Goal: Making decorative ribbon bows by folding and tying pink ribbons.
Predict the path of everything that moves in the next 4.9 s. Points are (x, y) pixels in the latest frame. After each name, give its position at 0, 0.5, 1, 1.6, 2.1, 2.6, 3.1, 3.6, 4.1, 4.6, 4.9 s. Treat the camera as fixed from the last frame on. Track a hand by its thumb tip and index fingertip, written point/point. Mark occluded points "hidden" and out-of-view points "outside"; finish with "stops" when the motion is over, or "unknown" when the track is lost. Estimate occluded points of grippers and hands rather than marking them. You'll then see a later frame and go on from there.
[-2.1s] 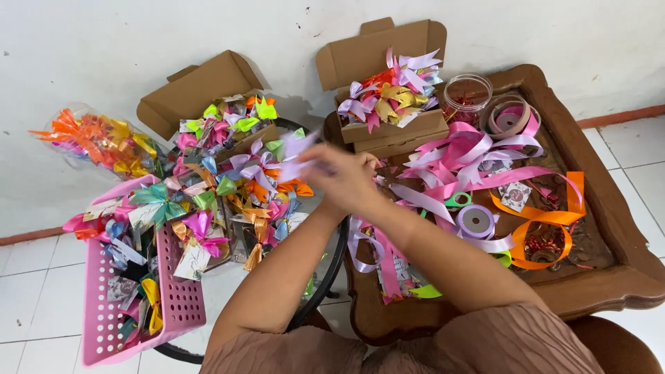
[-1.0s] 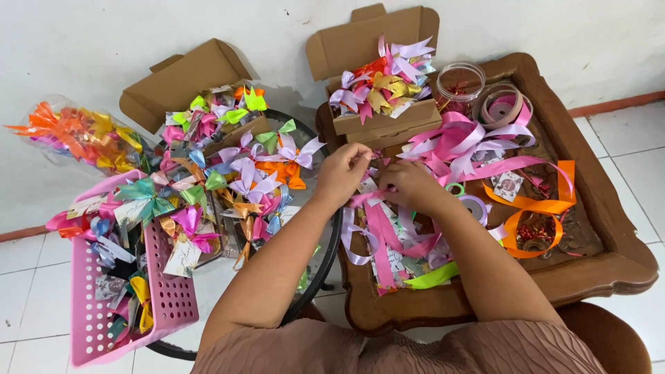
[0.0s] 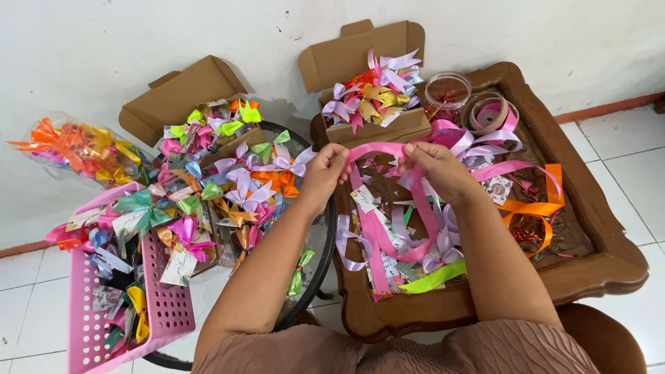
pink ribbon piece: (376, 149) (387, 163) (386, 180) (395, 178) (375, 151) (363, 155) (368, 151) (364, 151) (366, 150) (366, 152) (374, 150)
left hand: (345, 152)/(350, 157) (369, 167)/(372, 146) (370, 176)/(369, 188) (376, 209)/(374, 209) (365, 163)/(365, 161) (362, 163)/(361, 156) (368, 171)/(364, 159) (361, 166)/(358, 156) (365, 167)/(363, 157) (364, 164)/(361, 165) (369, 167)/(365, 161)
right hand: (406, 146)/(402, 161) (392, 155)/(390, 171) (387, 176)/(389, 188) (419, 141)/(414, 149) (384, 160)/(386, 153) (367, 165)/(372, 163) (370, 160)/(374, 160) (370, 171)/(368, 166) (370, 170)/(371, 168) stops

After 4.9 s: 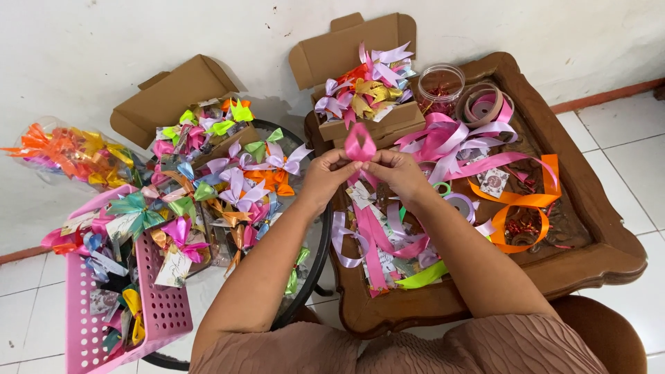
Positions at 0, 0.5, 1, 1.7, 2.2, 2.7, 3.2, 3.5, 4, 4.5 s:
pink ribbon piece: (359, 148) (370, 155) (371, 161) (361, 172) (359, 170) (351, 162) (341, 155) stops
left hand: (364, 164)/(360, 158) (364, 172)/(362, 167) (362, 173)/(361, 170) (361, 172)/(361, 170) (370, 182)/(366, 170) (348, 155)/(346, 157) (331, 147)/(332, 151) stops
right hand: (365, 167)/(368, 167) (380, 143)/(374, 146) (379, 148)/(377, 151) (368, 177)/(367, 167) (371, 176)/(370, 155) (373, 163)/(376, 144) (402, 155)/(402, 150) (390, 168)/(392, 163) (394, 163)/(395, 157) (373, 178)/(369, 167)

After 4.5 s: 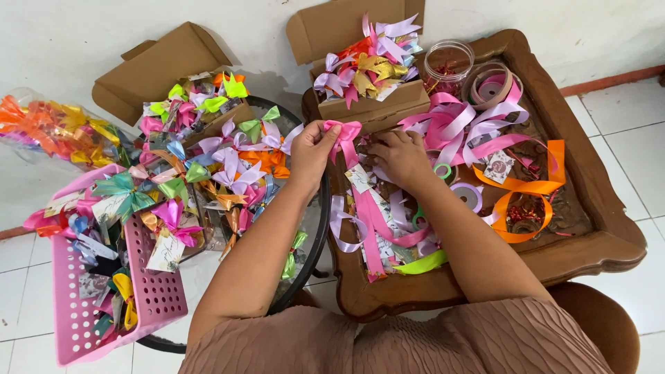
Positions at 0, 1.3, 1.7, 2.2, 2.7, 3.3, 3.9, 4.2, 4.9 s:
pink ribbon piece: (345, 134) (354, 143) (357, 150) (354, 151) (353, 147) stops
metallic twist tie: hidden (371, 135) (361, 144) (359, 146) hidden hidden hidden hidden hidden
left hand: (336, 126)/(337, 130) (350, 139)/(349, 139) (353, 149)/(357, 142) (350, 149)/(352, 144) (350, 144)/(350, 140) stops
right hand: (376, 161)/(372, 150) (382, 141)/(377, 132) (372, 150)/(368, 142) (367, 151)/(369, 146) (355, 153)/(353, 154) stops

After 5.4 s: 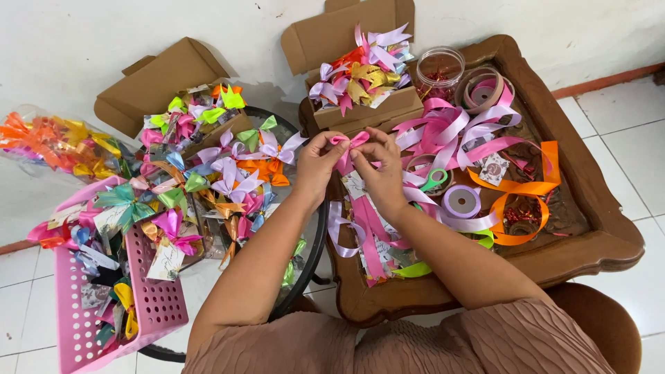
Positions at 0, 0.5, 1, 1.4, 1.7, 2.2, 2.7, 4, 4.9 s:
pink ribbon piece: (348, 145) (348, 152) (346, 148) (348, 146) (348, 146) (348, 143) (351, 147) (351, 164) (347, 155)
left hand: (348, 143)/(346, 140) (345, 143)/(344, 141) (343, 141)/(342, 138) (343, 141)/(342, 138) (345, 142)/(343, 139) (344, 141)/(342, 138) (345, 143)/(344, 139) (356, 163)/(352, 162) (346, 147)/(346, 147)

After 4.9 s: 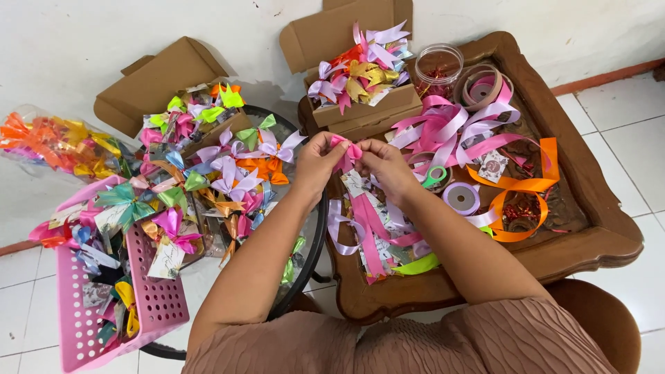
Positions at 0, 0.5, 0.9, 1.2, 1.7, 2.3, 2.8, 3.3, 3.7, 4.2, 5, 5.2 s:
left hand: (346, 144)/(346, 145) (347, 147)/(344, 144) (348, 152)/(347, 145) (354, 157)/(351, 148) (353, 159)/(352, 151) (353, 160)/(353, 153) (353, 164)/(354, 156) (357, 159)/(353, 154) (352, 161)/(351, 153) (352, 164)/(353, 153) (355, 153)/(352, 148) (356, 151)/(352, 148)
right hand: (356, 154)/(353, 151) (352, 155)/(350, 158) (361, 144)/(357, 142) (356, 150)/(354, 139) (358, 155)/(357, 152) (362, 159)/(360, 158) (361, 157)/(359, 157) (361, 155)/(358, 154) (358, 154)/(357, 154) (359, 153)/(357, 154) (360, 146)/(360, 141) (355, 148)/(357, 132)

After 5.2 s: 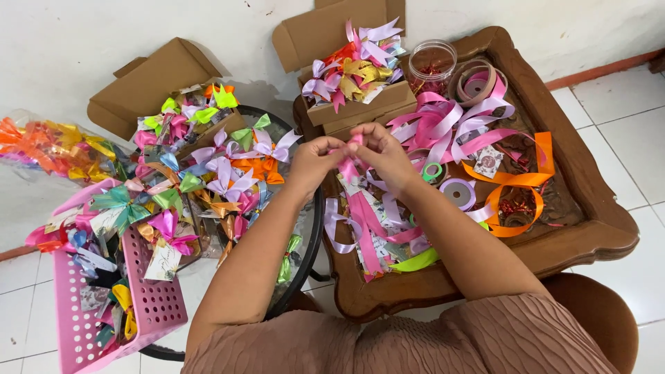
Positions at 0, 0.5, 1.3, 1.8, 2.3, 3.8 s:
left hand: (351, 151)/(347, 148) (336, 139)/(334, 139) (344, 150)/(343, 145) (344, 156)/(345, 150) (341, 152)/(345, 147) (339, 144)/(343, 140)
right hand: (349, 147)/(351, 131) (341, 160)/(346, 136) (352, 152)/(351, 132) (349, 152)/(350, 145) (349, 147)/(350, 146) (351, 153)/(352, 134)

